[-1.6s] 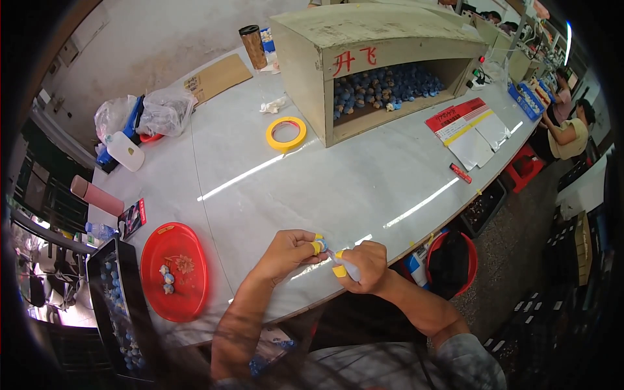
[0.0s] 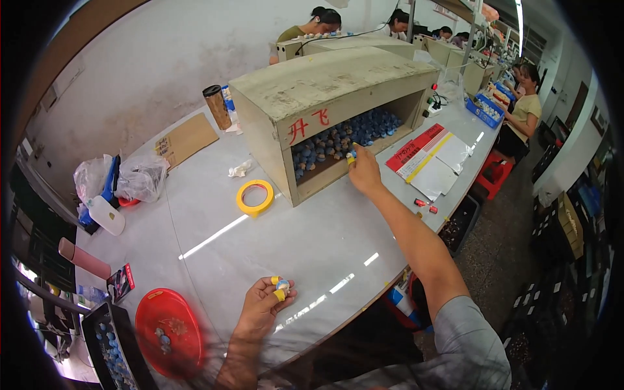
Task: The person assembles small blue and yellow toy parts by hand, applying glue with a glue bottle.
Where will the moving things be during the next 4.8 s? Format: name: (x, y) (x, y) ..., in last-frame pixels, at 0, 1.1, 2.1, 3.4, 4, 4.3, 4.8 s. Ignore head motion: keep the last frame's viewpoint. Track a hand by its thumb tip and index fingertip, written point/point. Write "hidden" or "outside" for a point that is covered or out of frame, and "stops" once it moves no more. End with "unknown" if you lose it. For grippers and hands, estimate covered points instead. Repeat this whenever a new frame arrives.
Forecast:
blue and white toy head: (283, 287) (281, 292) (284, 284) (272, 274) (272, 272) (280, 271) (283, 275)
small blue toy part: hidden hidden hidden (316, 242) (276, 270) (284, 267) (285, 273)
left hand: (284, 289)/(281, 281) (281, 294)/(278, 285) (284, 287)/(283, 278) (271, 275)/(268, 268) (262, 274)/(267, 269) (272, 275)/(275, 267) (278, 277)/(279, 268)
right hand: (353, 163)/(353, 149) (299, 167)/(290, 157) (323, 172)/(316, 166) (322, 244)/(312, 238) (283, 272)/(279, 262) (289, 268)/(284, 258) (293, 275)/(284, 266)

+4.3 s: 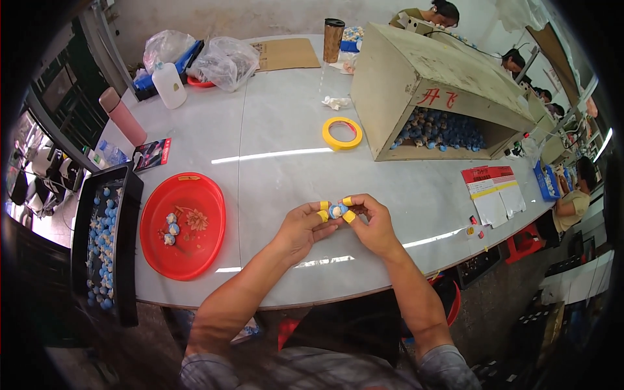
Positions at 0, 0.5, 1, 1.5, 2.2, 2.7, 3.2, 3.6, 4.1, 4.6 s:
blue and white toy head: (335, 212) (337, 216) (337, 217) (338, 217) (341, 219) (343, 216) (348, 219) (343, 221) (337, 224) (336, 230)
small blue toy part: (341, 210) (340, 215) (340, 215) (340, 216) (343, 218) (345, 215) (350, 218) (344, 220) (338, 222) hidden
left hand: (326, 211)/(330, 206) (331, 216)/(334, 208) (332, 218)/(334, 210) (332, 217)/(336, 211) (333, 218)/(337, 213) (337, 217)/(340, 210) (341, 219)/(346, 214) (335, 216)/(341, 219) (333, 215)/(336, 219) (333, 218)/(334, 222)
right hand: (346, 213)/(347, 201) (348, 221)/(346, 208) (348, 221)/(346, 209) (347, 220)/(344, 210) (351, 220)/(348, 203) (353, 219)/(351, 200) (353, 219)/(348, 203) (344, 218)/(343, 212) (342, 212)/(343, 222) (343, 216)/(346, 227)

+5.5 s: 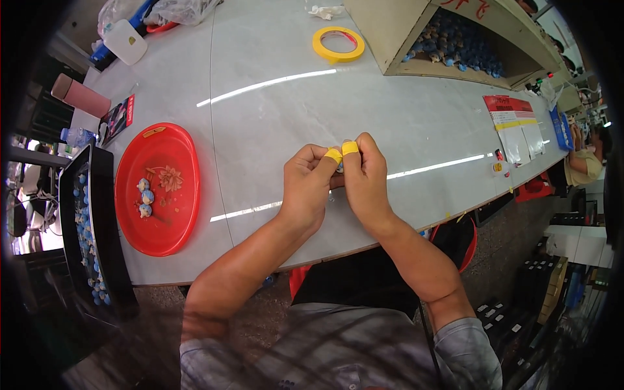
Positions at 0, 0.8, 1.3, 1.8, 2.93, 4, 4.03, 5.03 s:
blue and white toy head: (340, 166) hidden hidden (330, 137) (345, 152) (344, 153) (343, 152) (342, 158)
small blue toy part: hidden hidden hidden (333, 136) (346, 151) (345, 152) (345, 151) (343, 157)
left hand: (337, 149)/(339, 155) (338, 147)/(339, 156) (338, 147)/(339, 156) (323, 132)/(323, 132) (339, 154)/(339, 146) (338, 155)/(336, 145) (338, 155)/(336, 145) (338, 160)/(339, 154)
right hand: (349, 149)/(356, 160) (350, 149)/(355, 159) (350, 149)/(354, 158) (348, 140)/(346, 136) (356, 155)/(354, 148) (355, 155)/(352, 149) stops

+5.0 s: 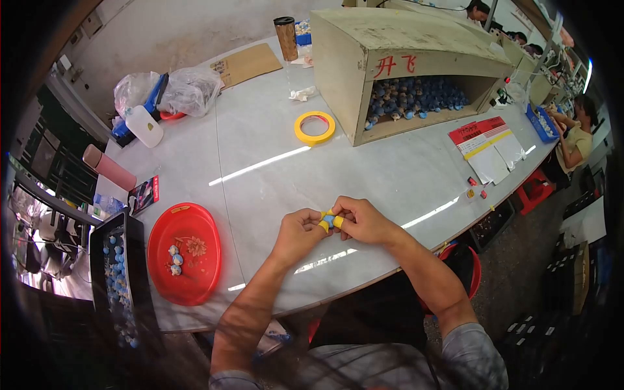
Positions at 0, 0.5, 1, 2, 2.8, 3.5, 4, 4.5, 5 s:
blue and white toy head: (330, 221) (331, 219) (330, 218) (330, 217) (330, 215) (329, 213) (321, 211) (184, 241) (183, 249)
small blue toy part: (331, 220) (332, 218) (331, 217) (331, 216) (331, 214) (330, 211) (320, 209) (184, 240) hidden
left hand: (327, 223)/(328, 218) (327, 223)/(328, 217) (326, 224)/(327, 217) (325, 219)/(328, 213) (323, 214)/(328, 210) (322, 212)/(327, 209) (326, 214)/(322, 207) (190, 244)/(178, 236) (218, 242)/(200, 223)
right hand: (338, 220)/(336, 216) (340, 220)/(336, 216) (340, 220)/(336, 215) (339, 217)/(335, 213) (338, 214)/(334, 211) (337, 210)/(336, 210) (337, 205)/(334, 205) (379, 160)/(378, 151) (393, 123)/(399, 114)

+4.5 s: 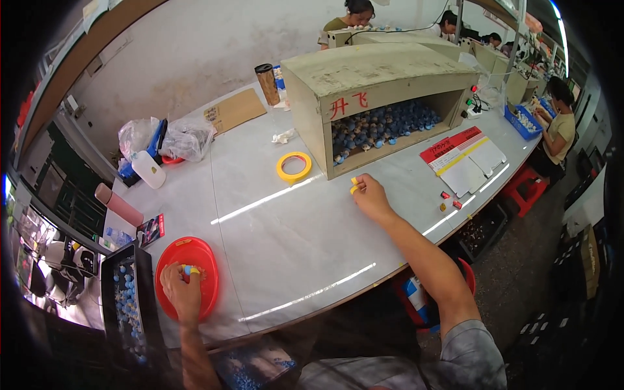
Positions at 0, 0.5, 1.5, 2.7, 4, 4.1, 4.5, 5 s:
small translucent glue bottle: (449, 202) (449, 202) (449, 202) (420, 206) (340, 265) (339, 264) (335, 272) (333, 277)
blue and white toy head: (187, 270) (187, 276) (186, 290) stops
left hand: (193, 273)/(182, 266) (215, 269)/(199, 253) (315, 259)/(316, 252) (319, 263)/(321, 254) (320, 264)/(327, 258) (320, 263)/(327, 258) (317, 260)/(324, 258) (316, 259)/(322, 258)
right hand: (355, 190)/(354, 182) (367, 154)/(372, 144) (444, 218)/(468, 208) (418, 212)/(427, 199) (337, 264)/(340, 255) (337, 264)/(340, 255) (332, 270)/(336, 261) (329, 275)/(334, 266)

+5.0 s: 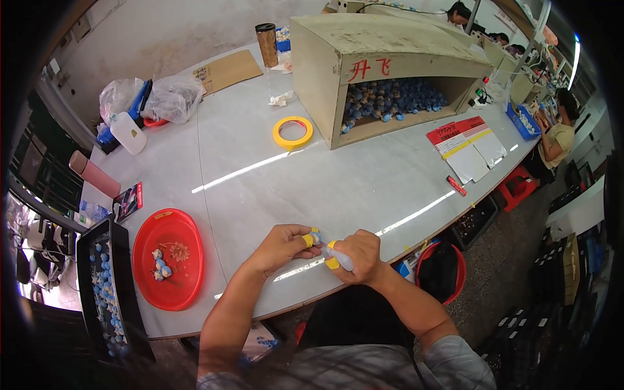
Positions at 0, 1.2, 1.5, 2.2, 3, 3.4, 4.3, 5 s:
small translucent glue bottle: (341, 259) (347, 255) (343, 254) (369, 227) hidden hidden hidden hidden
blue and white toy head: (315, 239) (317, 239) (317, 240) (314, 238) (304, 231) (304, 232) (300, 240) (306, 229)
left hand: (314, 236)/(320, 234) (314, 237)/(321, 236) (314, 238)/(321, 237) (311, 235)/(318, 235) (300, 230)/(307, 226) (302, 231)/(307, 228) (297, 238)/(303, 232) (303, 228)/(306, 223)
right hand: (330, 255)/(337, 245) (334, 253)/(342, 242) (332, 252)/(338, 241) (362, 235)/(370, 217) (469, 191)/(478, 187) (460, 195)/(465, 190) (425, 120)/(424, 111) (396, 152)/(392, 146)

